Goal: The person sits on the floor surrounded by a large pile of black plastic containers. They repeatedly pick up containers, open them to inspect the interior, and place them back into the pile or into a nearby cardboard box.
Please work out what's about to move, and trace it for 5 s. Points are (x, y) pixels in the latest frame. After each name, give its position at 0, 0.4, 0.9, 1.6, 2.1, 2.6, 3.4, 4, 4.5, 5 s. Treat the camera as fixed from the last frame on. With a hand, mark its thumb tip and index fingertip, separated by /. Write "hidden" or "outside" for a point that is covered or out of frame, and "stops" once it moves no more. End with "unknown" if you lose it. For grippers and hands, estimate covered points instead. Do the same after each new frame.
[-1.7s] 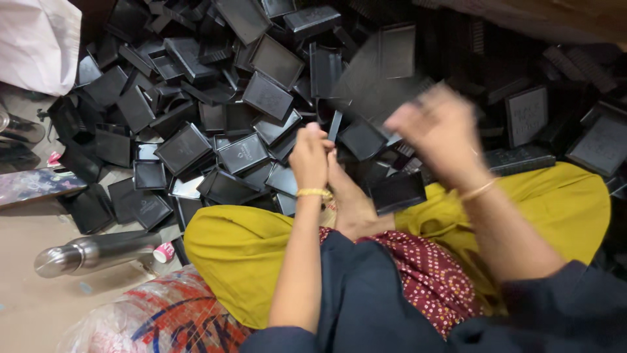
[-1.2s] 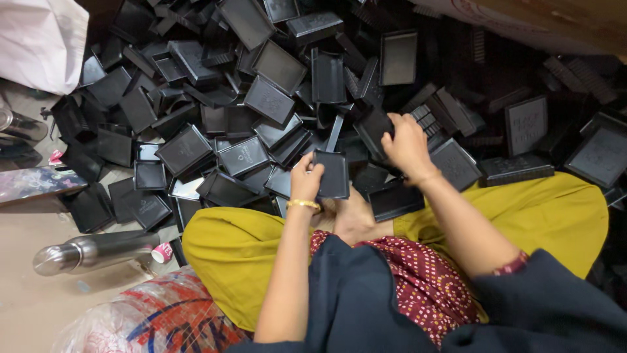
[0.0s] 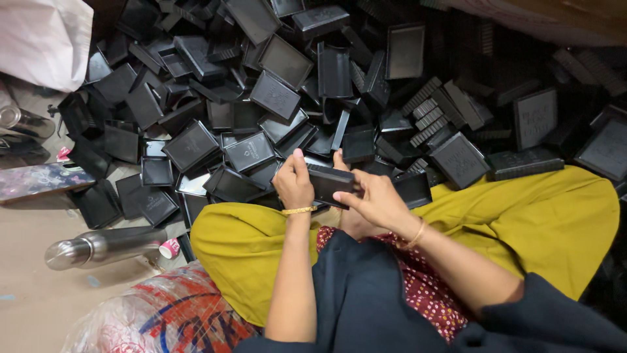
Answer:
black plastic container base: (284, 126) (288, 123) (301, 161) (298, 176) (304, 189) hidden hidden hidden hidden hidden
black ribbed container lid: (359, 144) (359, 144) (344, 120) (308, 170) (308, 178) hidden hidden hidden hidden hidden
black plastic container base: hidden hidden (274, 126) (274, 126) (274, 126) (283, 112) (303, 167) (306, 172) hidden hidden
black ribbed container lid: hidden hidden hidden hidden hidden hidden (326, 129) (313, 162) hidden hidden
left hand: (297, 152)/(303, 163) (313, 131)/(306, 130) (269, 157)/(275, 143) (260, 154)/(283, 132) (265, 152)/(268, 170) (304, 106)/(272, 94) (270, 138)/(293, 130) (266, 127)/(283, 139) (225, 99)/(197, 88) (318, 146)/(315, 133)
right hand: (337, 197)/(349, 189) (406, 70)/(401, 59) (349, 151)/(362, 135) (296, 193)/(306, 154) (305, 200)/(311, 188) outside (319, 165)/(340, 118) (318, 182)/(322, 163) outside (393, 157)/(387, 130)

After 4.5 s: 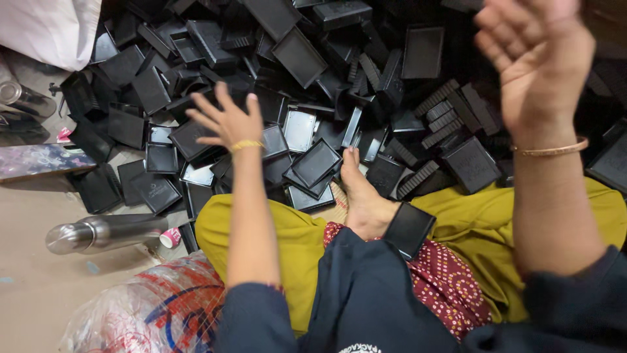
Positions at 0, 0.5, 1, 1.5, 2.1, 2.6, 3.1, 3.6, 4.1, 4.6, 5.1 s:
black plastic container base: (316, 163) (316, 163) (316, 163) (330, 174) (352, 165) (354, 161) (353, 174) hidden hidden hidden hidden
black ribbed container lid: hidden hidden (393, 143) (384, 151) (370, 144) (360, 155) (357, 164) hidden hidden hidden hidden
black plastic container base: hidden hidden hidden (272, 138) (272, 138) (272, 138) (272, 138) (274, 132) (290, 156) (311, 163) (357, 82)
black ribbed container lid: hidden hidden hidden (324, 125) (324, 125) (324, 125) (324, 125) (324, 125) (315, 130) (318, 160) (361, 79)
left hand: (256, 100)/(230, 89) (333, 147)/(330, 136) (309, 113)/(296, 103) (336, 152)/(326, 121) (323, 132)/(334, 116) (331, 132)/(344, 113) (338, 134)/(325, 150) (288, 149)/(286, 109) (252, 138)/(274, 123) (290, 138)/(311, 132) (300, 112)/(303, 118)
right hand: (530, 25)/(495, 27) (400, 161)/(397, 137) (414, 128)/(405, 121) (397, 176)/(398, 146) (378, 170)/(383, 131) (364, 186)/(368, 145) (365, 185)/(371, 177) (353, 99)/(354, 84) (319, 156)/(323, 120) (329, 173)/(320, 150) (389, 119)/(388, 115)

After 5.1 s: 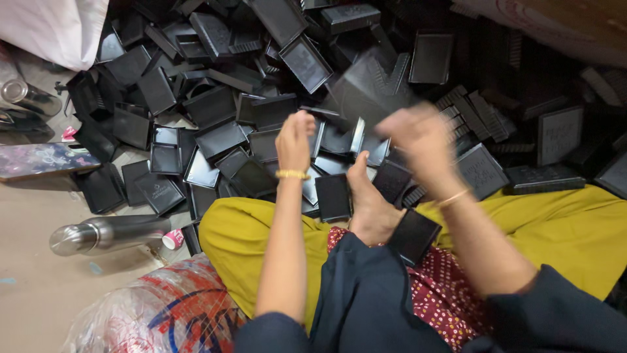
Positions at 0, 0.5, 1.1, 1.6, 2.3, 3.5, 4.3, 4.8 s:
black plastic container base: (266, 144) (305, 134) (299, 157) (311, 171) hidden hidden hidden hidden
black ribbed container lid: (431, 58) (431, 52) (311, 151) (313, 161) hidden hidden hidden hidden
black plastic container base: hidden hidden hidden hidden (301, 131) (325, 163) hidden hidden
black ribbed container lid: hidden hidden (423, 61) (423, 61) (422, 57) (334, 155) hidden hidden
black plastic container base: hidden hidden hidden hidden hidden hidden (321, 115) (318, 141)
black ribbed container lid: hidden hidden hidden hidden hidden (385, 127) (385, 127) (362, 121)
left hand: (301, 120)/(304, 125) (296, 127)/(286, 108) (269, 137)/(294, 119) (276, 135)/(287, 146) (298, 122)/(295, 116) (297, 141)/(318, 121) (350, 116)/(341, 117) (293, 124)/(292, 126)
right hand: (392, 132)/(391, 127) (386, 81)/(411, 78) (313, 183)/(318, 138) (323, 187)/(328, 177) (397, 81)/(410, 98) (339, 193)/(342, 150) (526, 75)/(504, 64) (362, 146)/(372, 104)

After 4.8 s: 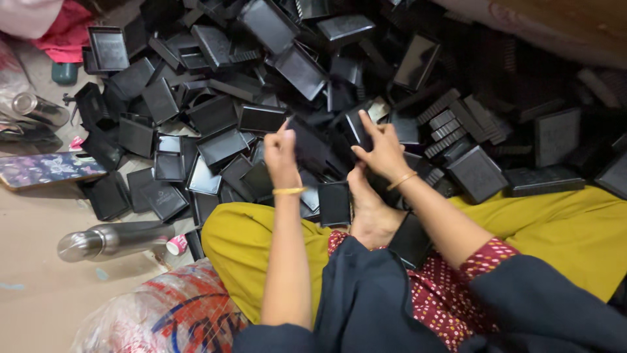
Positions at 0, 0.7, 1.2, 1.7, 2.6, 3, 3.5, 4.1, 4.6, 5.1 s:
black plastic container base: (313, 147) (322, 172) (350, 120) hidden hidden hidden hidden hidden hidden hidden
black ribbed container lid: (357, 127) (330, 168) (354, 115) hidden hidden hidden hidden hidden hidden hidden
black plastic container base: hidden hidden hidden (313, 145) (312, 163) (324, 175) (318, 177) (310, 173) (331, 190) (469, 62)
black ribbed container lid: hidden hidden hidden (346, 115) (320, 156) (329, 165) (320, 169) (331, 173) (335, 183) (472, 57)
left hand: (288, 131)/(288, 133) (295, 146)/(325, 134) (306, 127)/(313, 128) (305, 134)/(297, 115) (274, 152)/(293, 128) (292, 146)/(314, 146) (275, 149)/(301, 150) (278, 156)/(302, 139) (303, 158)/(317, 156) (335, 142)/(331, 137)
right hand: (358, 151)/(366, 111) (333, 194)/(334, 155) (371, 146)/(383, 144) (356, 146)/(342, 111) (323, 188)/(328, 148) (348, 182)/(332, 177) (337, 205)/(340, 171) (345, 201)/(346, 162) (350, 201)/(343, 191) (465, 101)/(466, 101)

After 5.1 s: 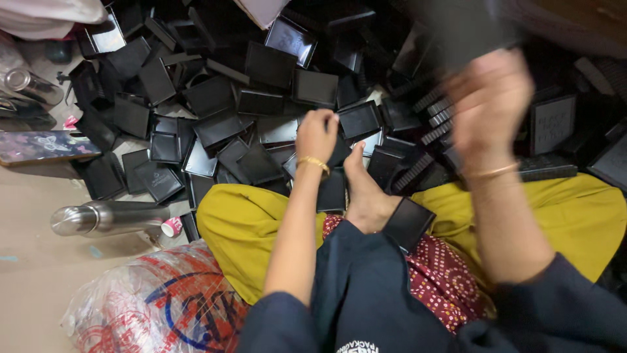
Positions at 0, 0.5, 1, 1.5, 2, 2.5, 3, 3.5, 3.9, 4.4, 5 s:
black plastic container base: (333, 147) (301, 143) (293, 157) (313, 155) (334, 174) hidden hidden hidden hidden hidden hidden
black ribbed container lid: (360, 120) (363, 113) (343, 113) (320, 148) (337, 165) hidden hidden hidden hidden hidden hidden
black plastic container base: hidden hidden hidden hidden hidden (331, 168) (313, 153) (351, 160) (356, 163) (359, 174) hidden
black ribbed container lid: hidden hidden hidden hidden hidden hidden (465, 121) (360, 154) (362, 158) (362, 167) hidden
left hand: (331, 121)/(327, 116) (289, 137)/(280, 125) (258, 140)/(279, 126) (283, 142)/(303, 122) (306, 134)/(309, 151) (324, 162)/(314, 143) (278, 143)/(290, 122) (322, 134)/(347, 120) (330, 139)/(350, 124) (336, 135)/(332, 150) (281, 102)/(274, 89)
right hand: (460, 69)/(461, 71) (353, 141)/(336, 116) (347, 126)/(362, 108) (328, 177)/(333, 146) (346, 183)/(354, 165) (472, 90)/(499, 70) (442, 143)/(489, 94) (357, 182)/(372, 134) (365, 188)/(371, 144) (371, 188)/(378, 171) (559, 3)/outside

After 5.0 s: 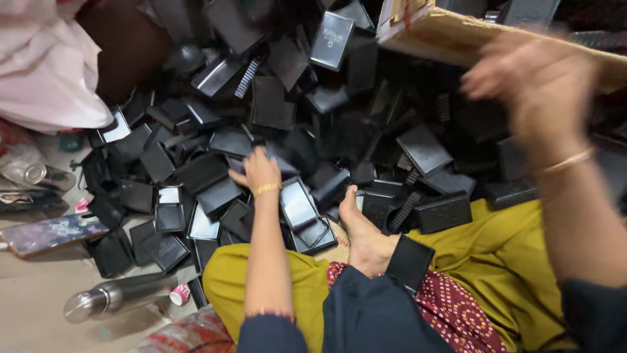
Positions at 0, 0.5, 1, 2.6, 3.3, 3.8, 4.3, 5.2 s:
black plastic container base: (274, 165) (286, 206) (344, 204) hidden hidden hidden hidden hidden
black ribbed container lid: (424, 149) (410, 155) (353, 197) hidden hidden hidden hidden hidden
black plastic container base: hidden hidden hidden (291, 189) (363, 204) (359, 218) hidden hidden
black ribbed container lid: hidden hidden hidden hidden (372, 197) (363, 210) hidden hidden
black plastic container base: hidden hidden hidden hidden (307, 193) (307, 193) (303, 193) (328, 200)
left hand: (273, 161)/(265, 151) (273, 204)/(259, 190) (311, 181)/(334, 165) (275, 185)/(272, 164) (326, 175)/(354, 161) (317, 189)/(341, 186) (306, 184)/(306, 177) (298, 184)/(315, 168)
right hand: (494, 65)/(492, 53) (403, 181)/(418, 130) (348, 227)/(355, 174) (449, 76)/(452, 57) (400, 225)/(395, 197) (385, 237)/(384, 213) (501, 64)/(522, 38) (357, 235)/(363, 192)

